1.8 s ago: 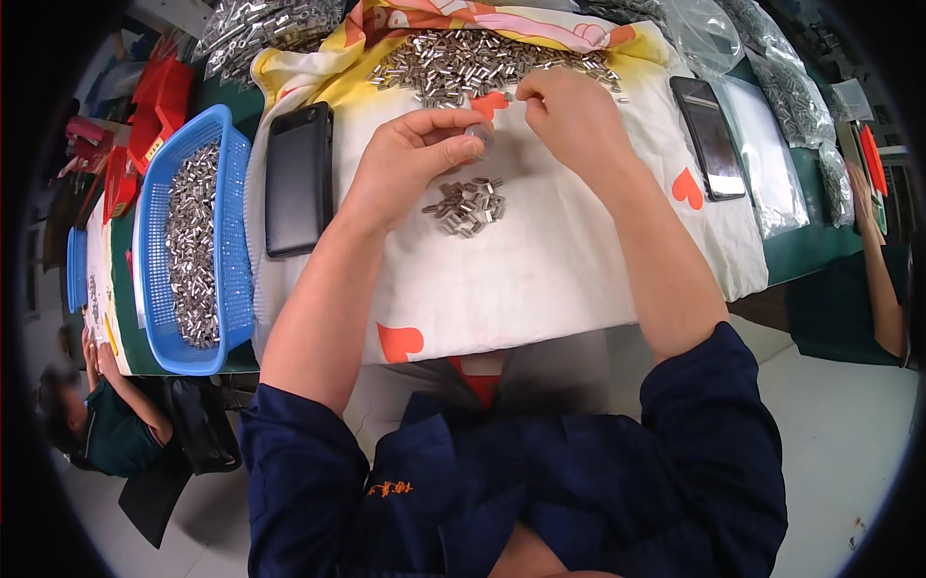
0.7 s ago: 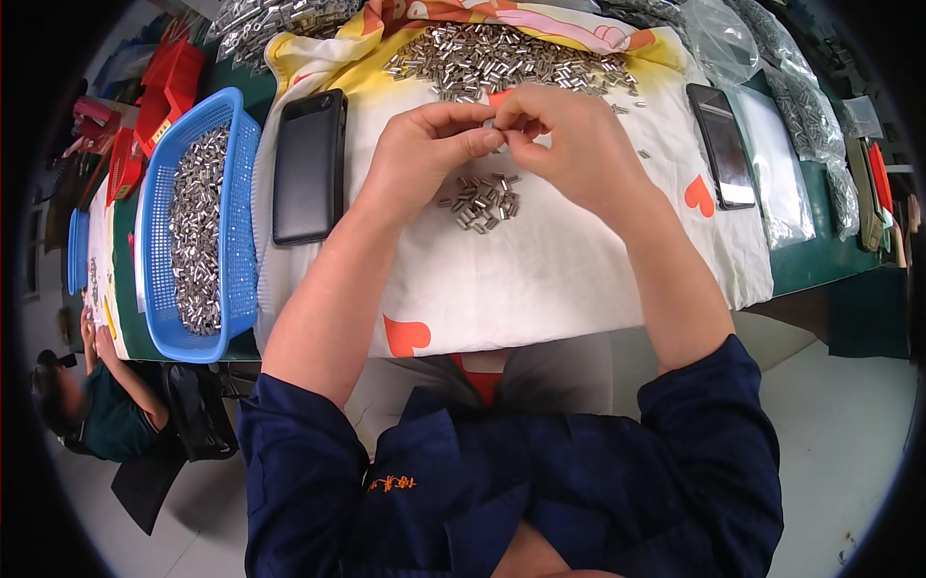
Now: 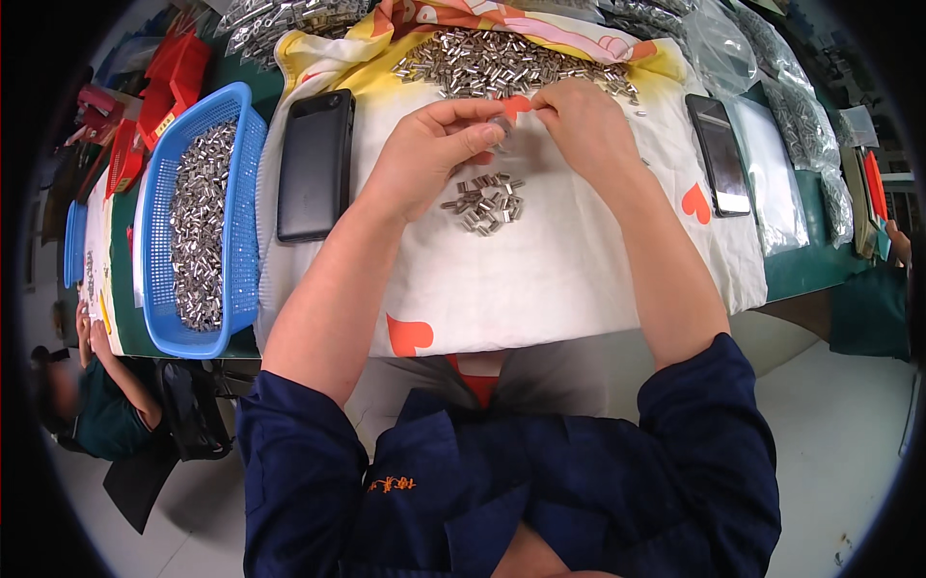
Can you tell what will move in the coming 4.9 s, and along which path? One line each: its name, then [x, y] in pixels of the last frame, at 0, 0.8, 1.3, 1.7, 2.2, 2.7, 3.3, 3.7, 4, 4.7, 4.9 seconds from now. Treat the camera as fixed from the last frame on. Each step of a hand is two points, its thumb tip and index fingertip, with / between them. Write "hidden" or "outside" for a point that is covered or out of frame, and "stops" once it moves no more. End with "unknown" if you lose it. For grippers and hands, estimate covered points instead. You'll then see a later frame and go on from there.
round metal ring gauge: [501, 126] [493, 124] [507, 147] [502, 138] [499, 134] [491, 114] [493, 118] [566, 172] [623, 196] [639, 214] [637, 204]
small metal tube: [530, 105] [500, 123] hidden hidden hidden hidden hidden hidden hidden hidden hidden
small metal tube: hidden hidden [564, 80] [514, 129] hidden hidden hidden hidden hidden hidden hidden
left hand: [494, 129]/[499, 112] [494, 131]/[494, 112] [498, 147]/[504, 125] [495, 136]/[502, 120] [494, 137]/[502, 118] [464, 98]/[485, 96] [489, 126]/[499, 103] [565, 176]/[576, 147] [625, 195]/[625, 175] [637, 202]/[638, 190] [641, 196]/[641, 177]
right hand: [545, 108]/[538, 102] [518, 132]/[513, 122] [560, 95]/[556, 85] [522, 140]/[517, 122] [511, 135]/[512, 121] [505, 126]/[499, 101] [520, 87]/[483, 90] [602, 165]/[557, 150] [635, 211]/[622, 192] [644, 223]/[650, 216] [641, 215]/[647, 208]

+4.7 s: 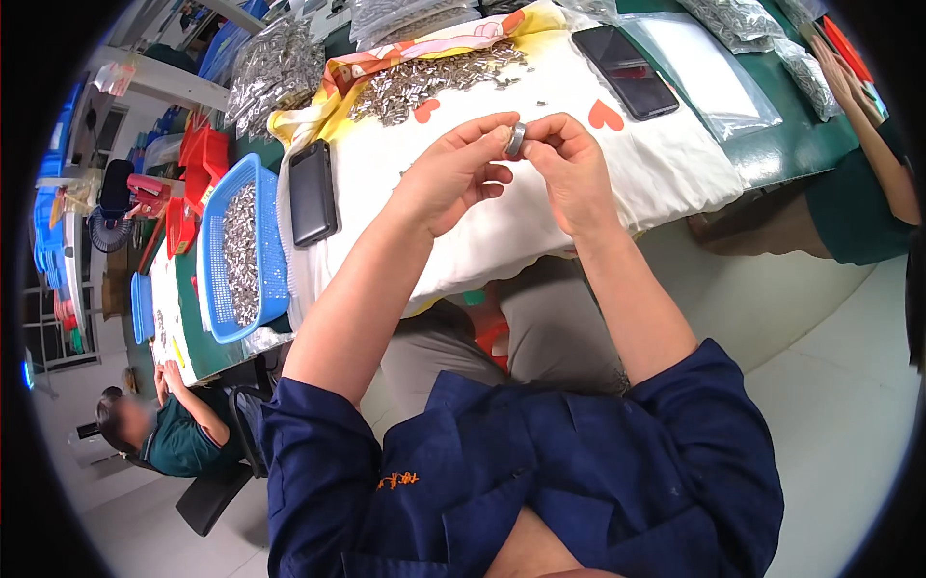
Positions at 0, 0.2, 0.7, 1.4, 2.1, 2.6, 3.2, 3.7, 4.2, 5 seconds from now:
round metal ring gauge: [517, 140] [516, 134] [514, 124] [523, 123] [429, 145] [394, 156] [387, 171] [363, 175] [448, 159] [416, 144]
left hand: [503, 131]/[518, 124] [507, 126]/[518, 114] [520, 142]/[516, 110] [530, 143]/[524, 118] [431, 155]/[431, 136] [395, 166]/[397, 145] [385, 184]/[389, 160] [368, 185]/[364, 165] [453, 174]/[447, 148] [418, 158]/[418, 134]
right hand: [522, 144]/[524, 137] [525, 141]/[527, 133] [536, 133]/[533, 128] [533, 129]/[532, 122] [546, 105]/[544, 102] [547, 111]/[543, 107] [536, 59]/[531, 56] outside [444, 95]/[442, 95] [448, 110]/[445, 108]

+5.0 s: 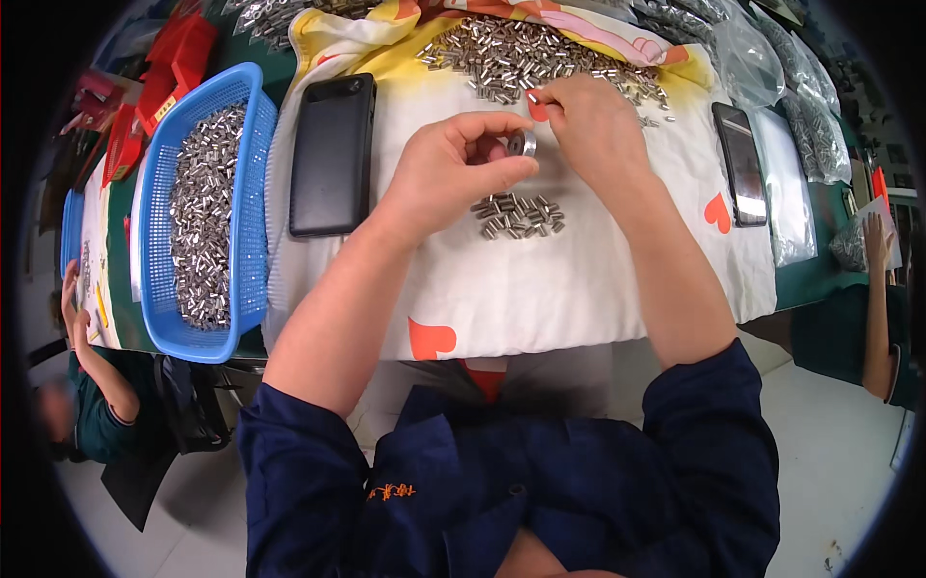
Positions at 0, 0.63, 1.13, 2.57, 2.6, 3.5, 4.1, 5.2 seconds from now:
round metal ring gauge: [522, 144] [519, 134] [529, 150] [524, 147] [527, 154] [511, 130] [545, 179] [510, 139]
small metal tube: [532, 98] [531, 136] hidden hidden hidden hidden hidden hidden
left hand: [522, 167]/[528, 130] [516, 149]/[523, 108] [520, 164]/[529, 125] [521, 163]/[525, 123] [524, 167]/[529, 127] [513, 149]/[515, 111] [538, 194]/[548, 158] [512, 158]/[512, 123]
right hand: [556, 109]/[551, 104] [545, 134]/[536, 128] [555, 115]/[553, 111] [547, 141]/[543, 133] [547, 142]/[544, 133] [545, 138]/[537, 124] [577, 94]/[573, 80] [537, 145]/[540, 133]

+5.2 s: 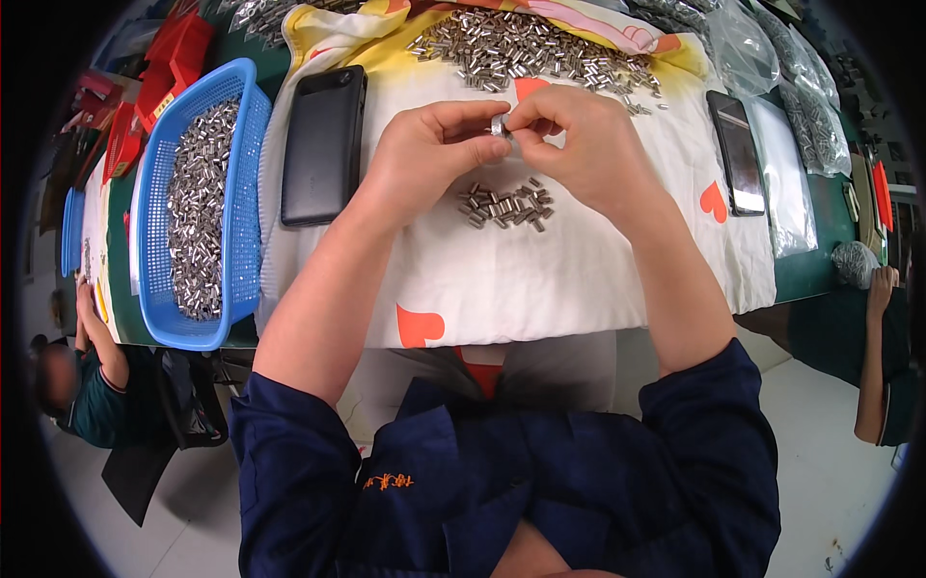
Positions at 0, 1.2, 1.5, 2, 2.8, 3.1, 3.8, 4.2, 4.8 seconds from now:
round metal ring gauge: [499, 127] [501, 122] [499, 126] [522, 152] [502, 126] [500, 125] [516, 142] [500, 121] [523, 154]
small metal tube: hidden hidden hidden [553, 82] [511, 127] hidden hidden hidden hidden
small metal tube: hidden hidden hidden hidden hidden hidden [548, 98] [511, 122] hidden
left hand: [501, 145]/[501, 112] [496, 132]/[501, 100] [500, 142]/[500, 110] [517, 169]/[527, 136] [501, 141]/[504, 108] [500, 141]/[502, 110] [513, 156]/[519, 124] [499, 135]/[502, 104] [516, 162]/[523, 130]
right hand: [525, 132]/[528, 120] [532, 122]/[526, 117] [532, 127]/[526, 117] [572, 82]/[576, 75] [532, 130]/[539, 130] [532, 134]/[530, 127] [567, 97]/[568, 96] [535, 131]/[532, 121] [562, 92]/[557, 84]

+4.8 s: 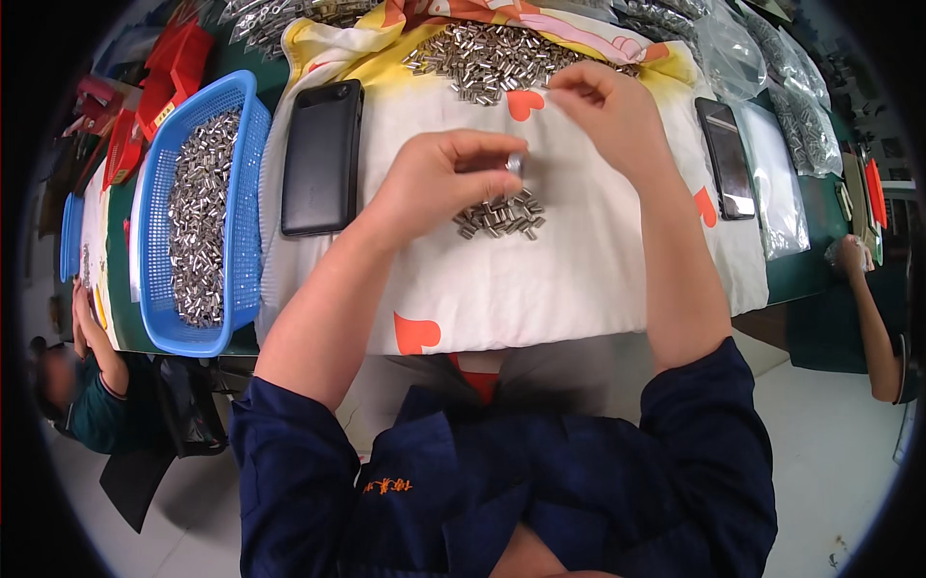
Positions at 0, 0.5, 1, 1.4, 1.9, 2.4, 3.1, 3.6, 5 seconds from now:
round metal ring gauge: [515, 165] [509, 147] [492, 136] [518, 171] [508, 150] [495, 135] [502, 138] [489, 132] [480, 122]
left hand: [509, 173]/[515, 141] [504, 159]/[512, 126] [493, 151]/[492, 120] [509, 190]/[520, 155] [505, 172]/[516, 139] [493, 150]/[494, 120] [496, 151]/[503, 121] [488, 149]/[495, 118] [461, 119]/[471, 101]
right hand: [553, 104]/[548, 96] [560, 109]/[558, 106] [519, 141]/[516, 132] [542, 103]/[536, 92] [540, 113]/[538, 114] [516, 146]/[512, 138] [520, 145]/[522, 134] [502, 134]/[500, 118] [494, 138]/[490, 113]

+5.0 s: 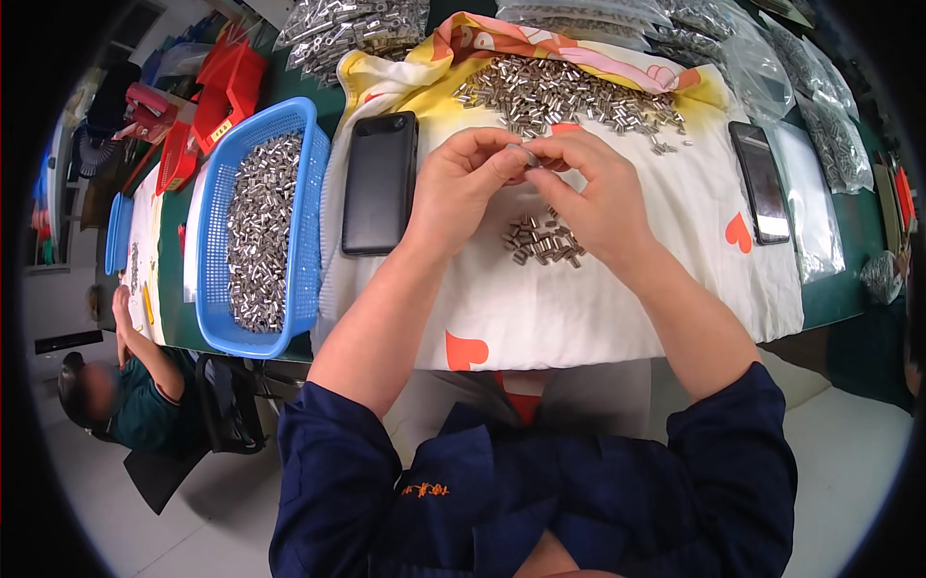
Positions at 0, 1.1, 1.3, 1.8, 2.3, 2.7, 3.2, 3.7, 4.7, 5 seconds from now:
round metal ring gauge: [527, 156] [608, 118] [638, 131] [662, 146] [671, 142] [614, 162] [543, 192] [582, 207] [567, 164] [556, 143]
left hand: [510, 153]/[518, 135] [609, 116]/[603, 105] [634, 141]/[636, 117] [658, 165]/[667, 140] [671, 153]/[660, 134] [582, 126]/[566, 99] [541, 209]/[541, 176] [578, 225]/[583, 195] [562, 184]/[569, 145] [552, 161]/[554, 123]
right hand: [540, 171]/[535, 148] [633, 107]/[603, 99] [649, 138]/[628, 122] [674, 150]/[658, 136] [677, 149]/[666, 139] [751, 63]/[749, 59] unknown

